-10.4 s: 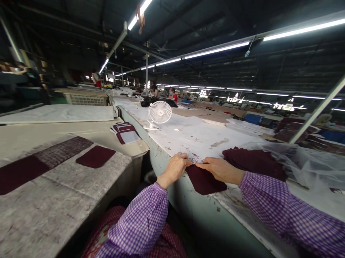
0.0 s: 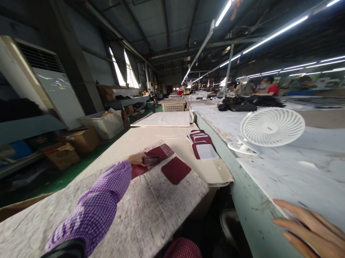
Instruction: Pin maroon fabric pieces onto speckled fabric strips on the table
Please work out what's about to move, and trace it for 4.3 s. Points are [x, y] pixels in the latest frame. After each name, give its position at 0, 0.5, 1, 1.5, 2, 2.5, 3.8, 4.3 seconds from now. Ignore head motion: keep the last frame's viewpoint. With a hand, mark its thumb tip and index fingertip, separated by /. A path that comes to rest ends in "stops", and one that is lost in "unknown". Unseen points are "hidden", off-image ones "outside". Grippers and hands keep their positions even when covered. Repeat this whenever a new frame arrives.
stack of maroon fabric with speckled end: [144, 162] [142, 162] [141, 164] [145, 173] [145, 173] [125, 180] [231, 237] outside
left hand: [148, 161]/[147, 161] [145, 160]/[146, 158] [139, 163]/[138, 165] [142, 175]/[142, 177] [141, 176]/[138, 180] [115, 177]/[112, 182] [226, 228]/[223, 214] outside/[263, 257]

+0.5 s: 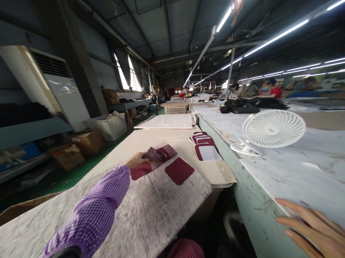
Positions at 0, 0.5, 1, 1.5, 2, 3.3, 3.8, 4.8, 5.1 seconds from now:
stack of maroon fabric with speckled end: [147, 163] [146, 164] [149, 174] [150, 173] [131, 179] [246, 248] outside hidden hidden
left hand: [149, 160]/[150, 159] [144, 163]/[143, 165] [147, 174]/[147, 177] [146, 175]/[143, 179] [124, 175]/[121, 180] [228, 219]/[225, 208] outside/[262, 247] outside outside

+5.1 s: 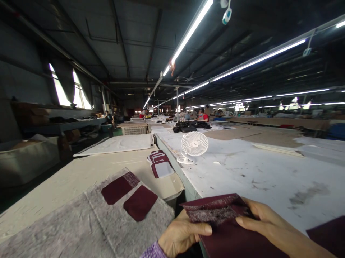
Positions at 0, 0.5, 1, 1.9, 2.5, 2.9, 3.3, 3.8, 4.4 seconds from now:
stack of maroon fabric with speckled end: [229, 228] [244, 218] [249, 208] stops
maroon fabric piece: hidden hidden [251, 229] [256, 232] [302, 211] outside outside outside outside
left hand: [213, 234]/[212, 205] [220, 230]/[222, 224] [224, 228]/[233, 229] [238, 225]/[247, 228] [252, 215]/[251, 210] [256, 237]/[247, 216] [243, 216]/[238, 206] [276, 229]/[279, 227] [274, 232]/[286, 237]
right hand: [234, 216]/[220, 202] [248, 197]/[245, 185] [259, 250]/[252, 241] [270, 232]/[262, 233] [304, 207]/[304, 210] [290, 236]/[271, 203] [309, 245]/[278, 214] [313, 254]/[282, 224] [301, 237]/[292, 236]

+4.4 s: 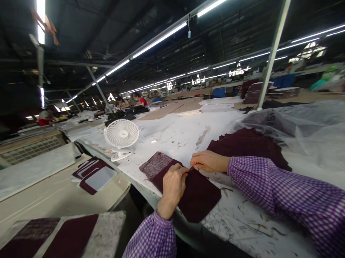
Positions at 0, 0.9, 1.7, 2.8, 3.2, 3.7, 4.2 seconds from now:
maroon fabric piece: [197, 194] [198, 194] [195, 196] [193, 197] [195, 192] [227, 155] [228, 155]
left hand: [185, 174]/[191, 171] [185, 173]/[191, 174] [170, 182]/[176, 185] [162, 189]/[169, 182] [167, 196]/[172, 188] [178, 197]/[173, 188] [169, 186]/[174, 189]
right hand: [197, 166]/[194, 168] [197, 170]/[189, 172] [198, 176]/[180, 177] [190, 180]/[170, 184] [187, 176]/[183, 173] [227, 137]/[222, 136] [228, 135]/[225, 130]

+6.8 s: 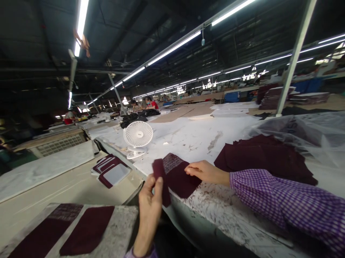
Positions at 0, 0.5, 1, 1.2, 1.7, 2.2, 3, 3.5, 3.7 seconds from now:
maroon fabric piece: [161, 181] [206, 199] [206, 195] [207, 195] [207, 195] [207, 195] [203, 197] stops
left hand: [162, 179]/[162, 184] [196, 190]/[197, 191] [194, 173]/[199, 174] [194, 173]/[199, 174] [194, 173]/[200, 175] [194, 174]/[199, 175] [181, 181]/[186, 182] [177, 183]/[179, 182] [177, 183]/[181, 185]
right hand: [187, 168]/[185, 172] [199, 180]/[190, 169] [206, 167]/[201, 167] [205, 166]/[201, 168] [203, 169]/[203, 171] [204, 170]/[198, 172] [205, 179]/[189, 178] [204, 178]/[186, 178] [202, 178]/[185, 179]

